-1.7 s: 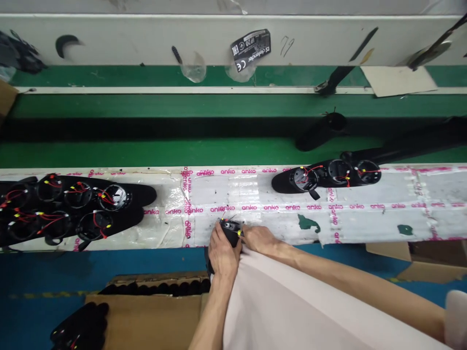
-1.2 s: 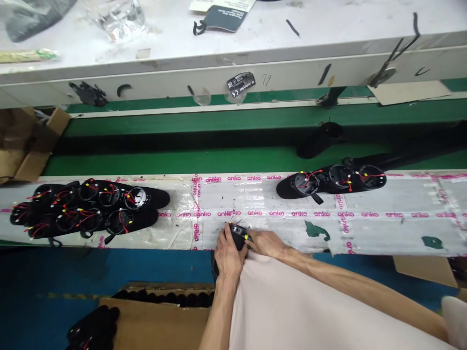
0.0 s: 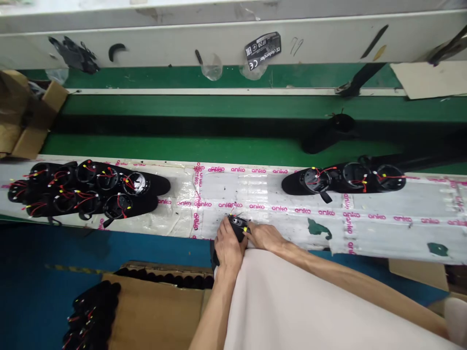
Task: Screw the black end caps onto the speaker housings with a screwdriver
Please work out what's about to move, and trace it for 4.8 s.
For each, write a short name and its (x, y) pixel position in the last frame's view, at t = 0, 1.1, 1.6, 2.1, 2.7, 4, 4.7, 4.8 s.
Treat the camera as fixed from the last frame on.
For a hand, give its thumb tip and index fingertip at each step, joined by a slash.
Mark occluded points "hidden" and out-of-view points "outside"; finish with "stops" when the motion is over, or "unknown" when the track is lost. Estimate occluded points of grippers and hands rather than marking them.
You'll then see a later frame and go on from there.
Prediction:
yellow and black utility knife: (247, 230) hidden (253, 231) (249, 228) (249, 229) (250, 231) (251, 220) (255, 220)

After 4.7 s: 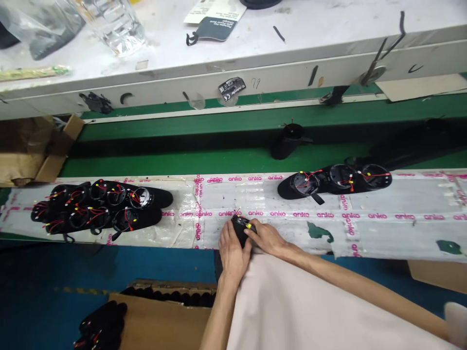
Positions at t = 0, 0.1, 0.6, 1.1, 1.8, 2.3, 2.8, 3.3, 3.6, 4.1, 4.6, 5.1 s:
yellow and black utility knife: (250, 227) (254, 226) (254, 232) (251, 229) (248, 229) (247, 228) (248, 226) (246, 228) (250, 200) (258, 142) (270, 191) (251, 217)
black cylindrical speaker housing: (238, 232) (238, 236) (238, 236) (233, 230) (233, 231) (233, 231) (235, 231) (233, 231) (212, 223) (185, 213) stops
black cylindrical speaker housing: (287, 141) (287, 141) (287, 141) (287, 141) (287, 141) (287, 141) (287, 141) (287, 141) (287, 141) (246, 139) hidden (225, 345)
left hand: (244, 238)/(229, 222) (241, 237)/(228, 224) (245, 239)/(227, 226) (242, 231)/(222, 220) (241, 230)/(221, 217) (241, 230)/(222, 217) (243, 228)/(222, 217) (241, 229)/(221, 218) (221, 222)/(193, 215) (195, 210)/(164, 210) (190, 237)/(167, 231) (228, 255)/(216, 226)
right hand: (248, 230)/(249, 226) (251, 229)/(252, 226) (252, 235)/(253, 230) (251, 234)/(251, 229) (247, 232)/(249, 231) (247, 231)/(248, 229) (247, 231)/(250, 228) (246, 234)/(247, 232) (248, 203)/(251, 202) (258, 147)/(260, 146) (252, 200)/(256, 195) (242, 230)/(240, 226)

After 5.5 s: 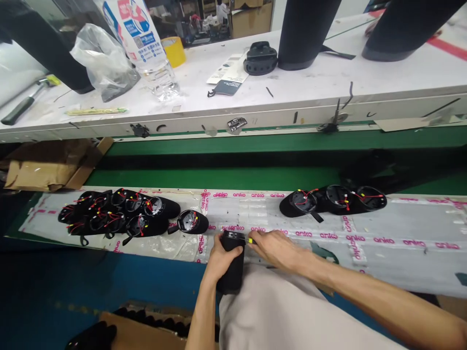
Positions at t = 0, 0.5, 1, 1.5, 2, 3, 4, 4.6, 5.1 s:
black cylindrical speaker housing: (231, 261) (239, 244) (238, 242) (237, 240) (236, 238) (237, 242) (236, 242) (234, 239) (234, 238)
left hand: (238, 247)/(224, 234) (241, 247)/(227, 232) (244, 248)/(228, 233) (246, 248)/(228, 233) (245, 247)/(228, 233) (245, 248)/(228, 233) (246, 247)/(229, 234) stops

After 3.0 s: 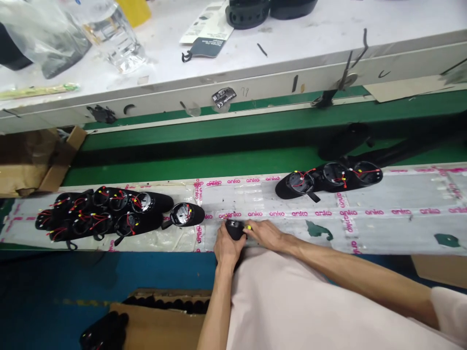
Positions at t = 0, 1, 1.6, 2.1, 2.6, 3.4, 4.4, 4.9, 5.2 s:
right hand: (245, 231)/(246, 228) (244, 233)/(246, 231) (246, 234)/(247, 231) (251, 235)/(250, 232) (244, 234)/(247, 232) (250, 229)/(252, 228) (251, 233)/(252, 230) stops

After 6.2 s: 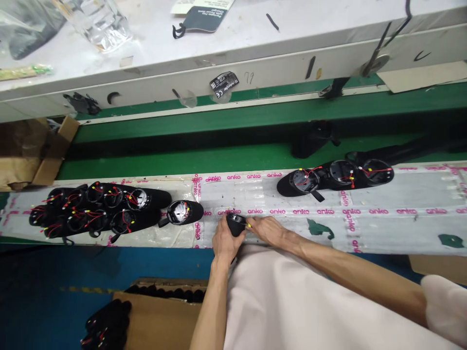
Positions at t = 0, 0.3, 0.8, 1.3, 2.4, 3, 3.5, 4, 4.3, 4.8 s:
yellow and black utility knife: (250, 227) (249, 227) (250, 225) (249, 224) (248, 224) (258, 218) (254, 229) (256, 224) stops

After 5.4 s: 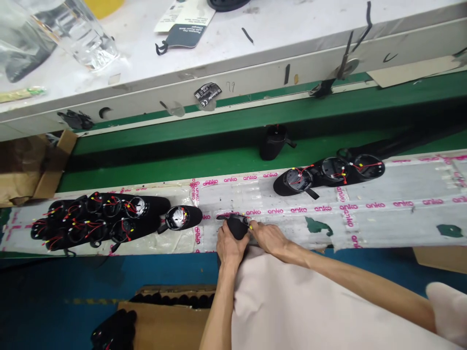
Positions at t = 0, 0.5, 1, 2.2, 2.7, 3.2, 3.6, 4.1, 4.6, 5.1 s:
yellow and black utility knife: (251, 227) (249, 227) (246, 227) (246, 226) (246, 224) (256, 220) (240, 209) (244, 146) (271, 218) (262, 226)
black cylindrical speaker housing: (237, 228) (236, 228) (234, 228) (234, 228) (234, 228) (218, 230) (206, 219) (203, 216) stops
black cylindrical speaker housing: (273, 143) (273, 143) (273, 143) (273, 143) (273, 143) (273, 143) (273, 143) (237, 145) (247, 225) (248, 229)
left hand: (245, 233)/(226, 221) (245, 232)/(225, 221) (244, 231)/(224, 221) (243, 233)/(222, 218) (243, 230)/(222, 216) (227, 231)/(201, 220) (214, 220)/(189, 218) (214, 225)/(184, 226) (254, 232)/(235, 212) (252, 235)/(235, 215)
right hand: (251, 230)/(252, 228) (253, 230)/(251, 228) (248, 229)/(248, 226) (249, 229)/(248, 226) (246, 228)/(246, 226) (251, 223)/(250, 220) (236, 211)/(237, 208) (245, 150)/(246, 147) (253, 210)/(256, 212) (260, 227)/(261, 226)

